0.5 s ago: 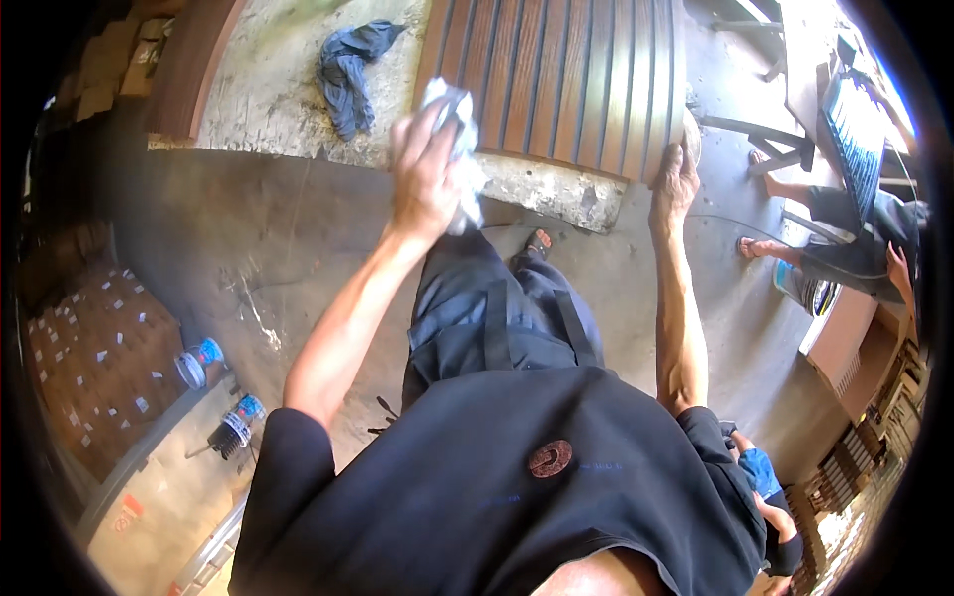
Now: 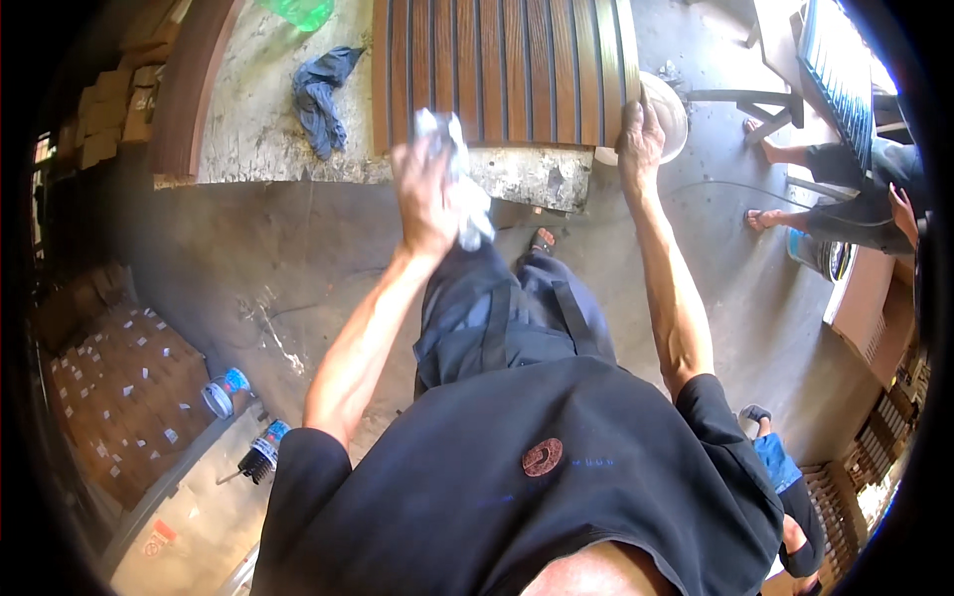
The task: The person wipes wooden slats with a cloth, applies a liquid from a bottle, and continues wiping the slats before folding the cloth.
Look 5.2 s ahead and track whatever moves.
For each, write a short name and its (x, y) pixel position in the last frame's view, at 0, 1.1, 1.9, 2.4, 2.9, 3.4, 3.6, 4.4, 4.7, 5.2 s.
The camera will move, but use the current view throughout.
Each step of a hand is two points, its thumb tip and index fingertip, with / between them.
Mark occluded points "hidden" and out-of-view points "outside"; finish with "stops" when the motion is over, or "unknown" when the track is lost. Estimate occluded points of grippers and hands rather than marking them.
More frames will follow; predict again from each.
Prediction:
silvery white wiping cloth: (459, 179) (543, 169) (426, 129) (313, 165) (210, 151) (212, 118) (228, 111) stops
dark blue-grey rag: (322, 97) (322, 97) (322, 97) (322, 97) (322, 97) (276, 117) (269, 130) (395, 235) (404, 275) (484, 331)
left hand: (459, 171)/(460, 142) (377, 95)/(401, 71) (377, 111)/(398, 106) (271, 158)/(283, 155) (175, 157)/(182, 147) (210, 115)/(219, 107) (213, 114)/(238, 117) (353, 254)/(373, 230) (363, 304)/(381, 291) (420, 386)/(429, 369)
right hand: (630, 103)/(634, 89) (554, 160)/(589, 151) (447, 126)/(445, 115) (324, 148)/(323, 139) (270, 130)/(291, 106) (250, 119)/(274, 93) (238, 146)/(257, 119) (341, 281)/(375, 270) (385, 331)/(403, 317) (489, 400)/(496, 374)

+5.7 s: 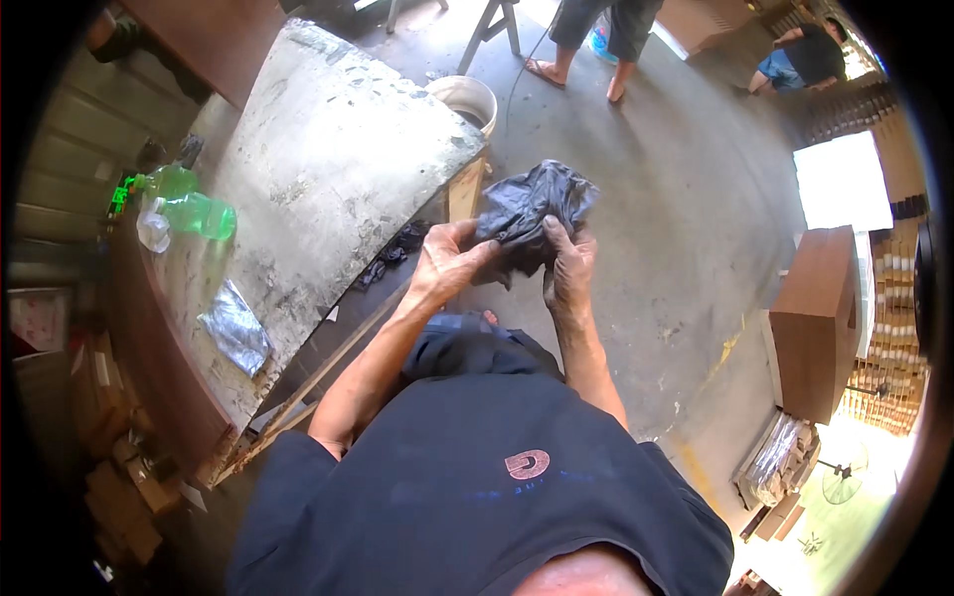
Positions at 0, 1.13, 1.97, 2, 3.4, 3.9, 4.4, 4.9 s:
dark blue-grey rag: (531, 216) (421, 211) (464, 199) (465, 205) (549, 210) (540, 210) (521, 197) (520, 193)
left hand: (501, 248)/(498, 234) (406, 206)/(414, 187) (432, 177)/(438, 156) (433, 182)/(437, 163) (326, 189)/(310, 172) (328, 189)/(313, 172) (319, 191)/(304, 172) (311, 188)/(298, 170)
right hand: (547, 218)/(548, 199) (446, 236)/(424, 221) (414, 203)/(418, 186) (419, 198)/(423, 181) (531, 178)/(532, 163) (524, 174)/(522, 161) (514, 163)/(511, 150) (512, 180)/(511, 167)

